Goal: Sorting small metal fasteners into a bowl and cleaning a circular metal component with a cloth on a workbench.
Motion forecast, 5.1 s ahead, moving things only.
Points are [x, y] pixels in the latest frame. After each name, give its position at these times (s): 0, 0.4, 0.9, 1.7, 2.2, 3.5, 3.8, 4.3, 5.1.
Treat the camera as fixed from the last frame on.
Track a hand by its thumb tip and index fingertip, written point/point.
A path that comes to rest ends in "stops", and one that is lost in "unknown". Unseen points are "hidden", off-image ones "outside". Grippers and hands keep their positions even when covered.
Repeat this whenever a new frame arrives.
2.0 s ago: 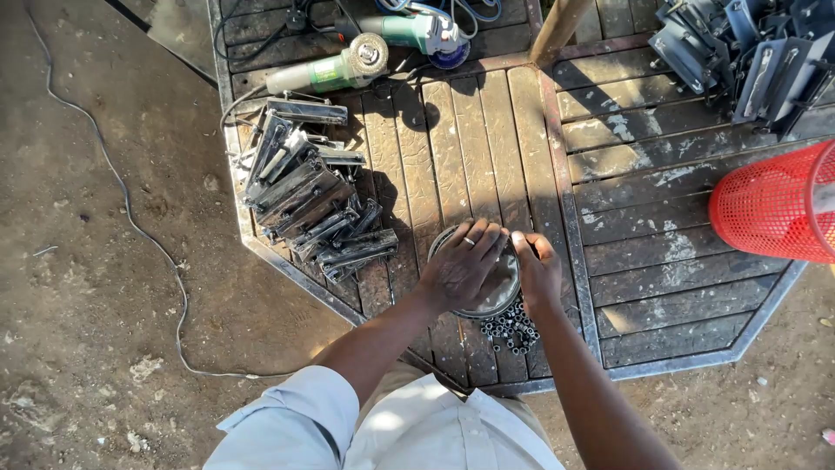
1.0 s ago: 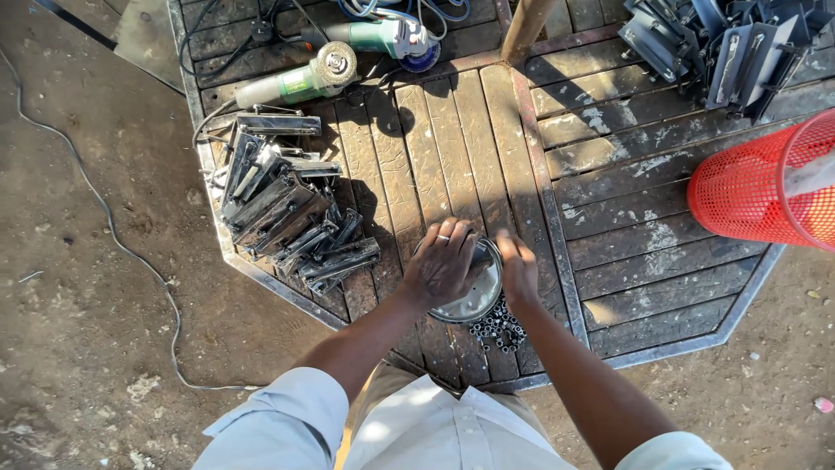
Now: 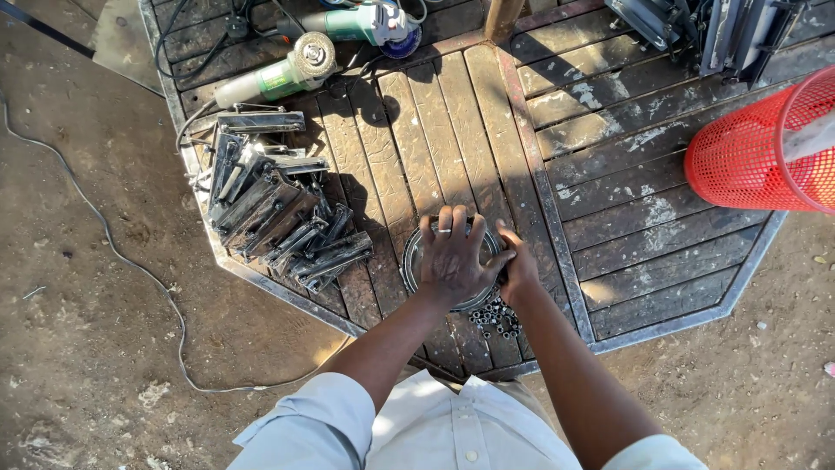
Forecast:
steel angle bracket: [335, 260] [335, 260] [335, 260] [335, 260] [334, 264] [492, 388] [469, 376] [471, 372] [461, 356]
narrow steel plate with long bolts: hidden hidden hidden hidden hidden [526, 352] [548, 274] [540, 285] [526, 303]
left hand: [505, 257]/[477, 221] [492, 245]/[473, 232] [487, 249]/[469, 225] [361, 258]/[348, 230] [354, 273]/[337, 229] [460, 332]/[464, 307] [447, 326]/[431, 307] [450, 334]/[443, 309] [447, 321]/[437, 299]
right hand: [498, 219]/[489, 237] [485, 231]/[485, 237] [494, 242]/[493, 246] [493, 233]/[496, 241] [516, 251]/[517, 259] [537, 391]/[529, 381] [548, 313]/[550, 304] [548, 257]/[555, 243] [541, 336]/[535, 330]

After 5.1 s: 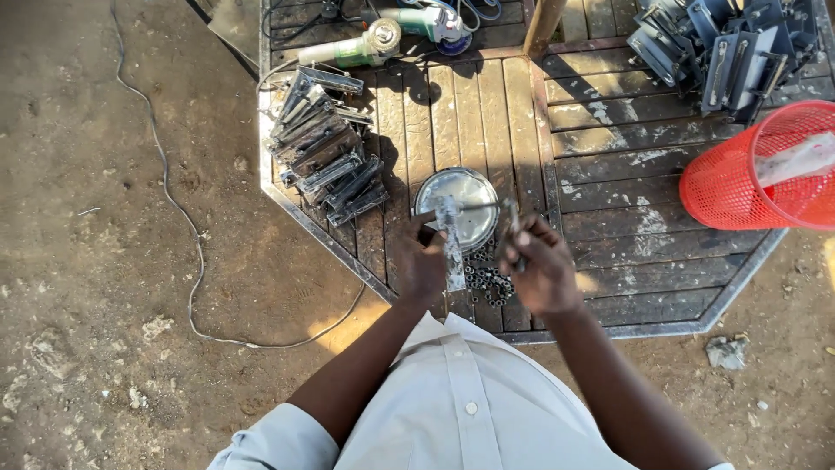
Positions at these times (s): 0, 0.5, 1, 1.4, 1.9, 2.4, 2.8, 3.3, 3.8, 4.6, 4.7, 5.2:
steel angle bracket: [450, 243] [469, 245] [514, 233] [509, 229] [504, 220] [505, 189] [495, 181] [501, 179] [501, 184] [471, 162] [467, 165] [463, 164]
narrow steel plate with long bolts: [513, 231] [526, 221] [537, 213] stops
left hand: [444, 230]/[440, 211] [452, 232]/[454, 218] [484, 237]/[446, 190] [482, 254]/[436, 177] [479, 252]/[440, 174] [478, 252]/[441, 177] [477, 250]/[441, 178] [480, 251]/[442, 177] [482, 250]/[442, 176] [479, 250]/[438, 179] stops
right hand: [518, 236]/[514, 236] [510, 223]/[508, 215] [503, 240]/[525, 233] [504, 241]/[519, 233] [489, 217]/[494, 234] [502, 190]/[514, 191] [479, 183]/[503, 178] [485, 186]/[501, 184] [486, 188]/[507, 188] [459, 177]/[483, 162] [456, 175]/[479, 162] [454, 182]/[474, 160]

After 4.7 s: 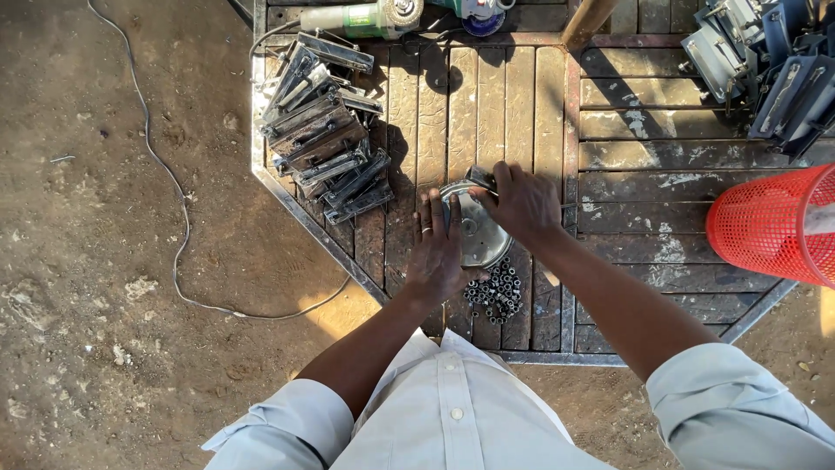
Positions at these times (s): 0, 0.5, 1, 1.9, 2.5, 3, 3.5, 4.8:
steel angle bracket: [487, 181] [482, 179] [489, 173] [471, 178] stops
right hand: [473, 193]/[501, 180] [470, 199]/[495, 175] [472, 190]/[497, 174] [470, 203]/[476, 169] [466, 192]/[470, 167] [468, 198]/[474, 171] [465, 201]/[473, 173] [477, 194]/[479, 167]

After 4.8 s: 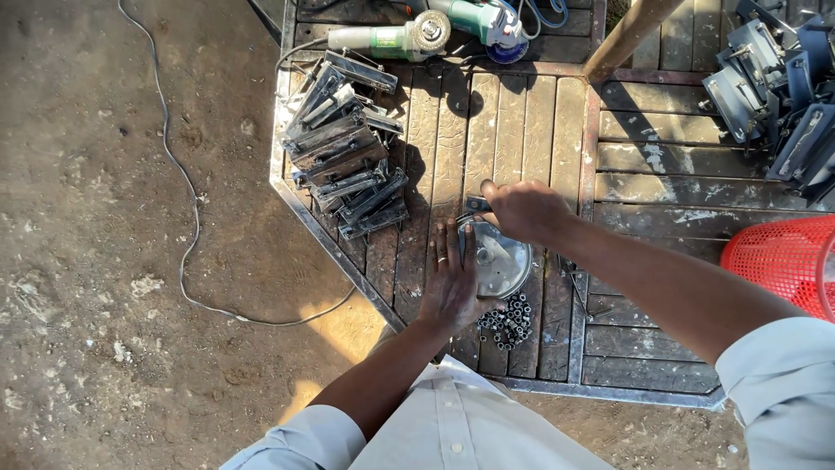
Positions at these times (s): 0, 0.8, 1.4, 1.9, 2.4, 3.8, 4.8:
round metal paint can lid: [488, 256] [487, 254] [488, 257] [502, 256] [447, 260] [464, 290] [380, 271]
steel angle bracket: [484, 205] [537, 182] [551, 262] [552, 256] [550, 265] [557, 335] [555, 330]
left hand: [503, 308]/[469, 226] [538, 286]/[488, 211] [536, 285]/[489, 217] [537, 284]/[489, 210] [456, 262]/[429, 192] [389, 264]/[450, 240] [331, 264]/[346, 251]
right hand: [492, 220]/[496, 193] [520, 195]/[540, 183] [531, 248]/[552, 256] [530, 251]/[541, 260] [541, 251]/[549, 262] [565, 315]/[582, 325] [569, 317]/[564, 321]

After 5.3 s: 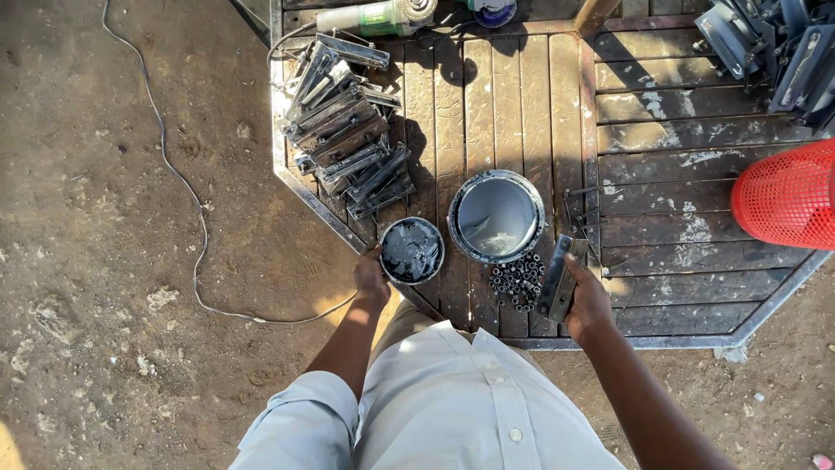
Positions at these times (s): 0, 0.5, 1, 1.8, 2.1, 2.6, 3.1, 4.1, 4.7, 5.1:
round metal paint can lid: [411, 251] [470, 297] [581, 310] [600, 310] stops
steel angle bracket: [561, 278] [571, 314] [634, 352] [640, 322] [608, 297] [531, 283] [464, 193] [462, 186] [465, 177] [465, 177]
left hand: [378, 244]/[378, 239] [443, 274]/[453, 284] [557, 290]/[539, 284] [504, 289]/[502, 289] [485, 284]/[487, 291] [490, 298]/[492, 290] [440, 216]/[441, 222] [435, 216]/[429, 208] [514, 256]/[503, 227] [712, 255]/[728, 233]
right hand: [570, 260]/[565, 265] [546, 298]/[555, 303] [625, 331]/[629, 337] [650, 306]/[641, 309] [615, 281]/[607, 281] [542, 273]/[554, 267] [494, 251]/[492, 247] [506, 269]/[499, 273] [658, 268]/[664, 260] outside

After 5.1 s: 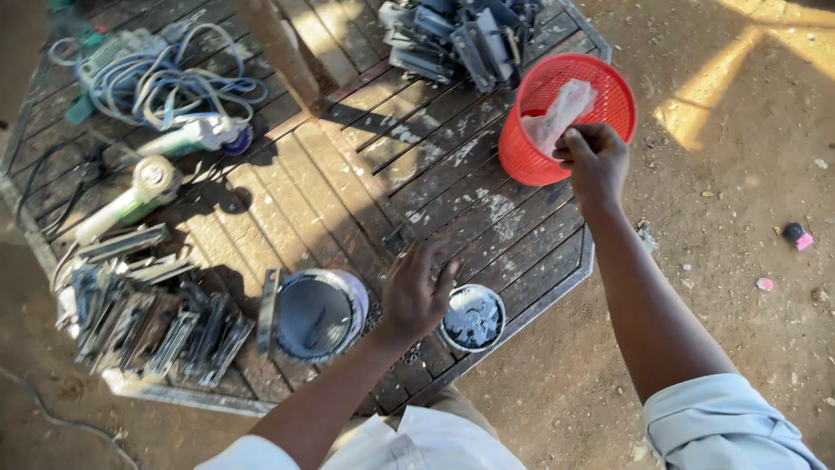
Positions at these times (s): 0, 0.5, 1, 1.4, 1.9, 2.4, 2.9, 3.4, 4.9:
clear plastic bag: [558, 115] [559, 109] [549, 145] [547, 140] [552, 139] [558, 139] [564, 138] [535, 109] [526, 127]
dirty white cloth: hidden hidden hidden [596, 130] [613, 126] [596, 139] [595, 105] [565, 63] [711, 50]
left hand: [453, 262]/[449, 240] [548, 120]/[546, 105] [552, 130]/[543, 124] [578, 127]/[573, 121] [593, 105]/[592, 111] [576, 105]/[578, 111] [579, 103]/[587, 118] [553, 56]/[556, 60] [686, 45]/[664, 71]
right hand: [571, 132]/[573, 131] [574, 105]/[571, 62] [560, 117]/[563, 129] [603, 92]/[602, 110] [623, 91]/[626, 112] [596, 109]/[609, 128] [593, 76]/[589, 92] [533, 106]/[535, 77] [537, 97]/[547, 87]

